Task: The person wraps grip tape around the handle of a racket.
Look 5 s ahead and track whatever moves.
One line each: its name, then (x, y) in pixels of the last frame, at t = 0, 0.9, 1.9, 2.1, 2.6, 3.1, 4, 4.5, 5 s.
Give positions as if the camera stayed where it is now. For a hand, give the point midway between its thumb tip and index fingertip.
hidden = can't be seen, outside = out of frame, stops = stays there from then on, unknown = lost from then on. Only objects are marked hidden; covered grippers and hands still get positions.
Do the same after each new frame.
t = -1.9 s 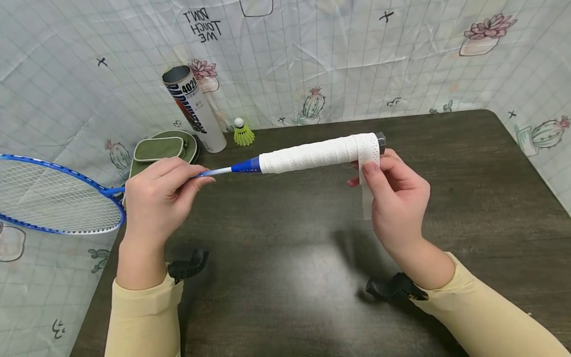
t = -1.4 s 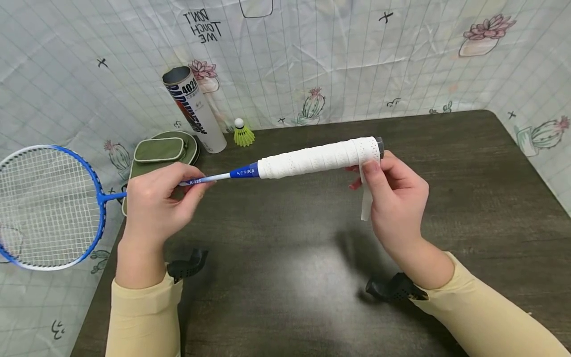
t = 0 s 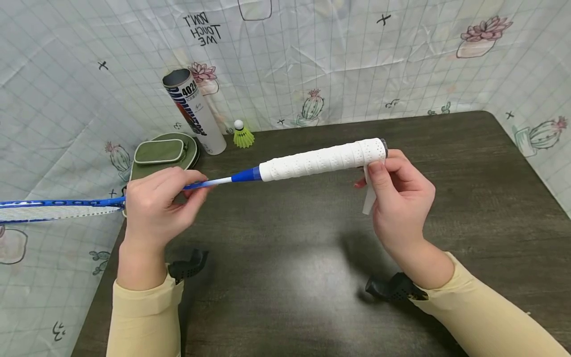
left hand: (218, 182) (219, 180) (219, 176) (219, 182) (220, 182) (219, 182) (225, 189) (226, 191) (228, 195)
right hand: (376, 167) (377, 166) (372, 168) (372, 169) (370, 170) (369, 170) (375, 167) (374, 167) (383, 155)

